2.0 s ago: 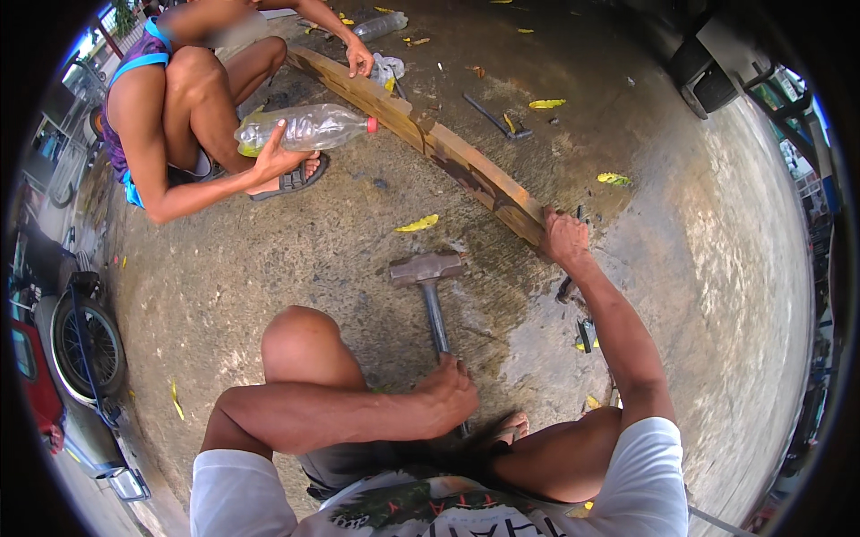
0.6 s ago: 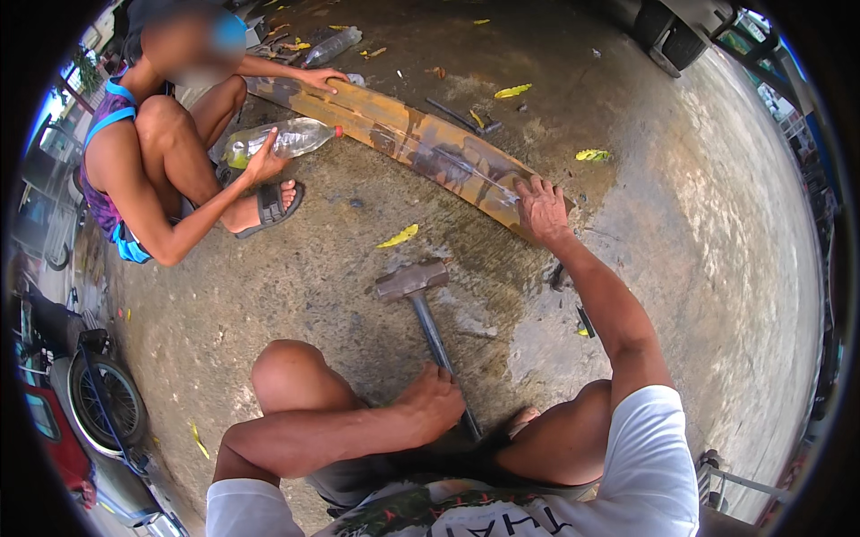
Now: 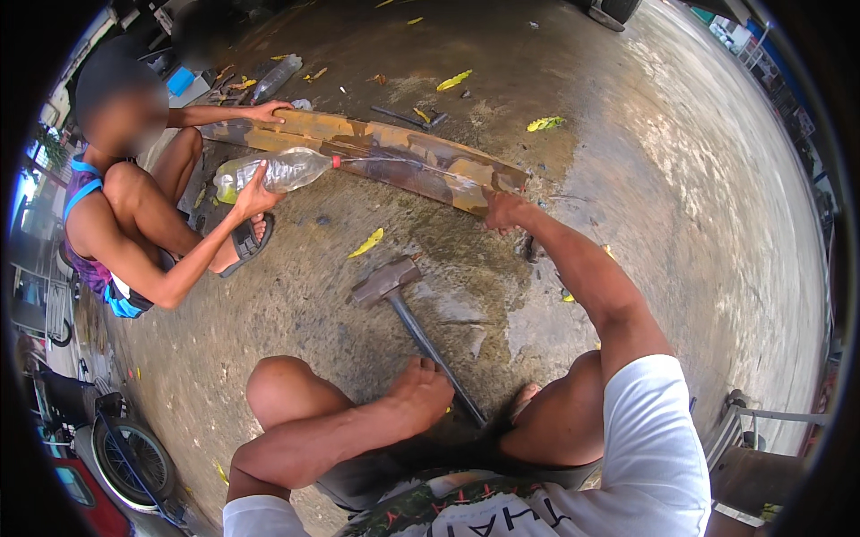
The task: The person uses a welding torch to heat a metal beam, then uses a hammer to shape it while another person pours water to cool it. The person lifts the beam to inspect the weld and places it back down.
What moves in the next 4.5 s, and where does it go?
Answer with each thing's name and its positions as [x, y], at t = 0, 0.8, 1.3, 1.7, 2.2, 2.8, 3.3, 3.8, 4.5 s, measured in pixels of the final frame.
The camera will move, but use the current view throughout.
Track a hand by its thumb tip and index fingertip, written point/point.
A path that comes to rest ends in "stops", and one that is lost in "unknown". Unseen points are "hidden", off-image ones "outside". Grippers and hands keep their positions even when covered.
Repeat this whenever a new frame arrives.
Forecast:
right hand: [486, 224]/[487, 184] [510, 233]/[501, 199] [500, 242]/[507, 238] [503, 255]/[509, 249] [507, 261]/[515, 255] [509, 266]/[517, 262] [505, 270]/[522, 267] [512, 272]/[525, 266] [514, 274]/[523, 266]

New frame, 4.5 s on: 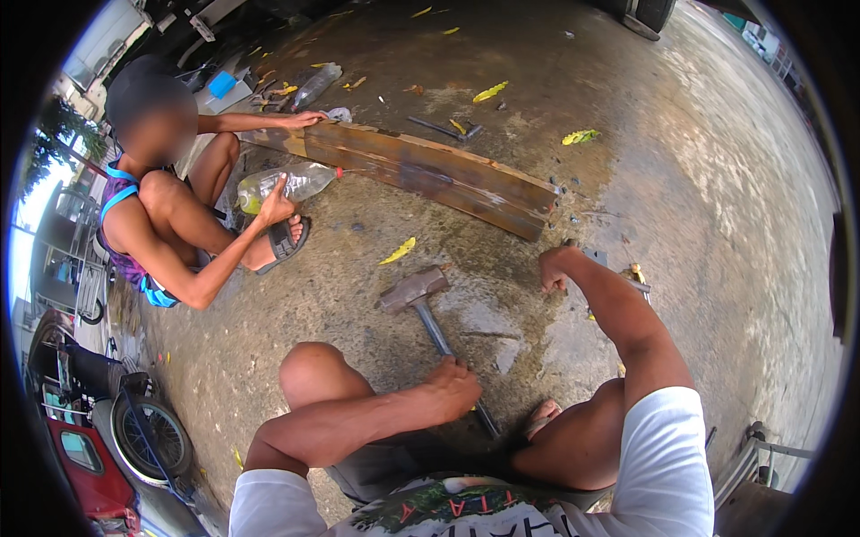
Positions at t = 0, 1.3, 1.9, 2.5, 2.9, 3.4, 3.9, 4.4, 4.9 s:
left hand: [456, 402]/[458, 391] [471, 392]/[470, 385] [473, 391]/[472, 385] [463, 396]/[461, 392] [447, 398]/[451, 386] [450, 396]/[447, 386] stops
right hand: [542, 293]/[553, 286] [559, 291]/[564, 288] [556, 291]/[566, 289] [545, 298]/[556, 294] [539, 305]/[550, 298] [542, 311]/[540, 299] [545, 314]/[544, 302] [548, 309]/[563, 300] [548, 313]/[558, 303]

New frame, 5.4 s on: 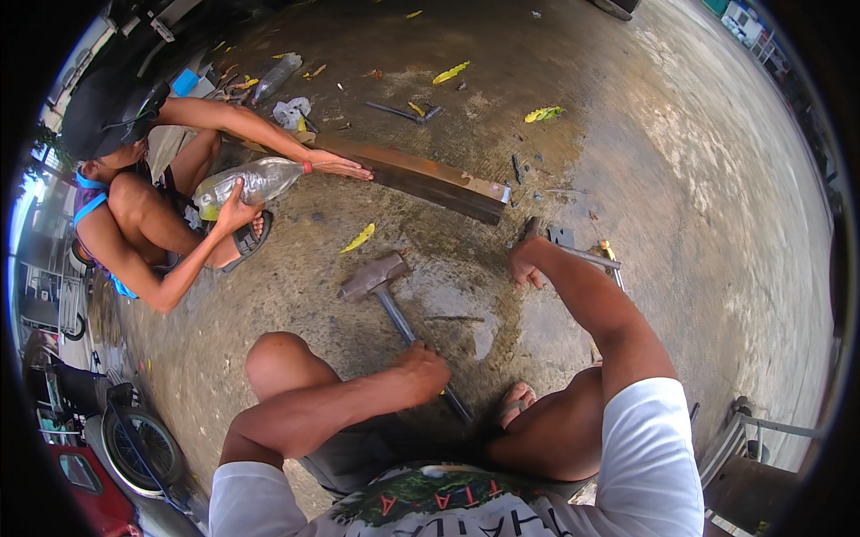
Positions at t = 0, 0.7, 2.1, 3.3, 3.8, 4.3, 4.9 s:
long rusty metal beam: [375, 164] [375, 164] [375, 164] [375, 164] [375, 164] [375, 164] [344, 160]
left hand: [426, 384]/[426, 376] [429, 382]/[429, 376] [428, 384]/[429, 375] [435, 379]/[433, 377] [435, 378]/[434, 377] [437, 379]/[433, 376] [441, 370]/[438, 367]
right hand: [516, 289]/[530, 285] [518, 289]/[530, 284] [516, 288]/[530, 284] [519, 289]/[526, 282] [519, 288]/[525, 282] [502, 292]/[514, 286] [490, 210]/[507, 182]

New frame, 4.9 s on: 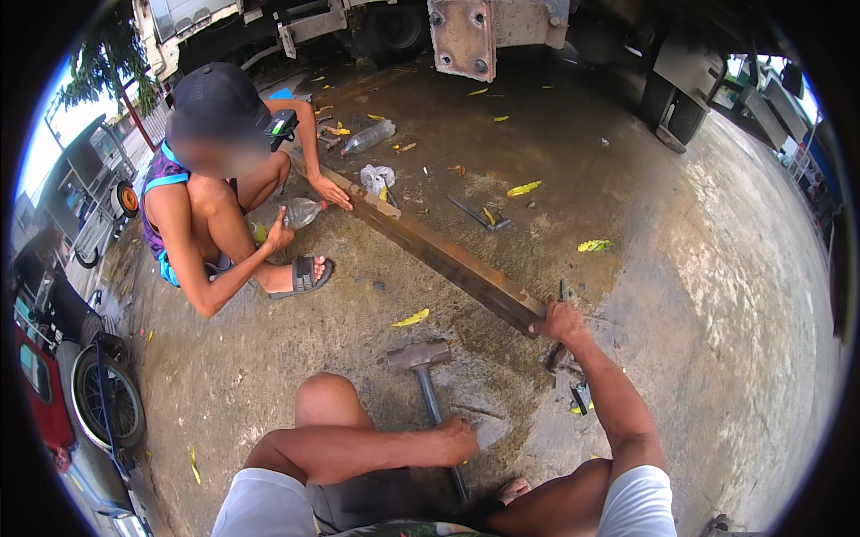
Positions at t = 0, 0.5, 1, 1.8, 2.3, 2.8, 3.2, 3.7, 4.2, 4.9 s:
long rusty metal beam: [414, 242] [417, 238] [403, 263] [412, 273] [407, 274] [409, 276] stops
flat black metal scrap: [580, 396] [580, 396] [580, 396] [580, 396] [580, 396] [580, 396] [580, 396] [581, 360] [552, 254] [450, 296]
small yellow lighter: hidden [462, 461] hidden hidden [444, 462] [441, 464] [440, 470] hidden hidden hidden
left hand: [456, 451]/[453, 448] [452, 449]/[452, 445] [450, 454]/[452, 448] [432, 456]/[434, 446] [432, 450]/[432, 446] [431, 451]/[431, 445] [431, 457]/[432, 447] [438, 458]/[435, 448] [455, 467]/[453, 455] [437, 457]/[442, 442]
right hand: [534, 324]/[554, 303] [533, 328]/[551, 312] [513, 368]/[517, 352] [511, 368]/[509, 352] [505, 370]/[505, 353] [494, 375]/[494, 365] [509, 370]/[510, 360] [580, 363]/[589, 350] [560, 260]/[565, 254] [476, 314]/[468, 297]

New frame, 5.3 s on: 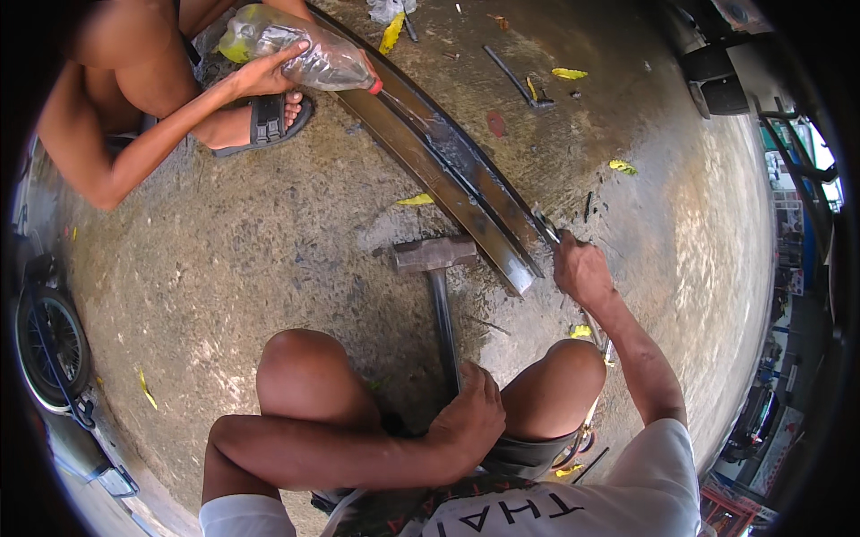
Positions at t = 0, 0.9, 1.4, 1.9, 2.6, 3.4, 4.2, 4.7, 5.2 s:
flat black metal scrap: [546, 230] [476, 164] [517, 214] [521, 220] [500, 161] [450, 98] [527, 172] [543, 205] [575, 237]
left hand: [477, 416]/[476, 391] [484, 415]/[480, 394] [469, 413]/[463, 394] [479, 410]/[476, 391] [477, 399]/[473, 380] [479, 398]/[473, 379] [479, 391]/[479, 366] [488, 393]/[489, 373] [508, 410]/[504, 394]
right hand: [556, 251]/[560, 239] [500, 197]/[493, 169] [523, 247]/[527, 213] [522, 247]/[528, 216] [504, 182]/[516, 199] [467, 114]/[481, 120] [531, 188]/[541, 197] [559, 226]/[565, 230] [588, 265]/[593, 265]

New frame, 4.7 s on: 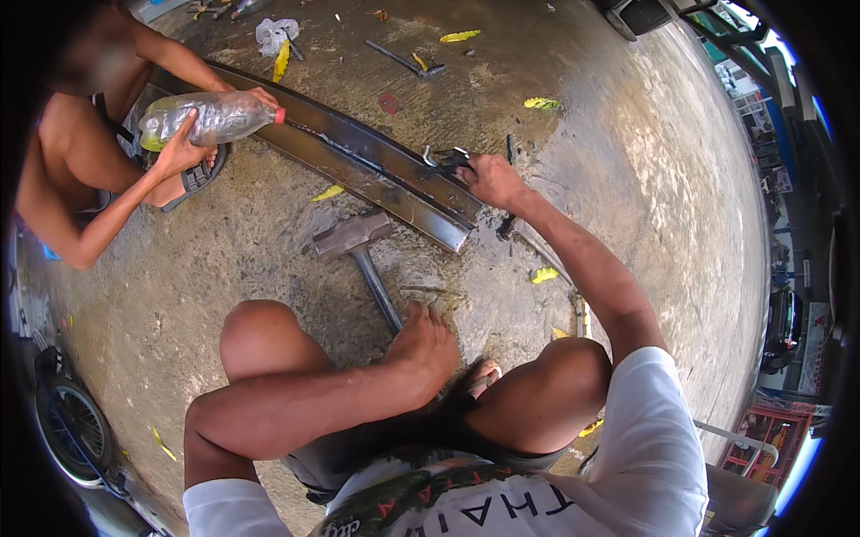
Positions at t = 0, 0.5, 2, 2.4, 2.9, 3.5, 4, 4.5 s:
long rusty metal beam: [333, 145] [333, 145] [333, 145] [315, 134] [308, 123] [315, 100] [293, 87] [277, 85]
flat black metal scrap: [447, 161] [490, 179] [562, 200] stops
small yellow lighter: hidden hidden hidden hidden hidden [512, 230] [511, 221] [436, 209]
left hand: [429, 353]/[424, 333] [455, 366]/[446, 349] [498, 298]/[493, 280] [504, 294]/[498, 277] [505, 256]/[501, 238] [492, 211]/[498, 191] [488, 210]/[497, 197] [422, 215]/[436, 196]
right hand: [463, 172]/[474, 175] [510, 199]/[518, 200] [436, 255]/[441, 246] [434, 256]/[437, 246] [440, 246]/[445, 244] [486, 222]/[478, 209] [489, 232]/[492, 208] [464, 218]/[484, 205]

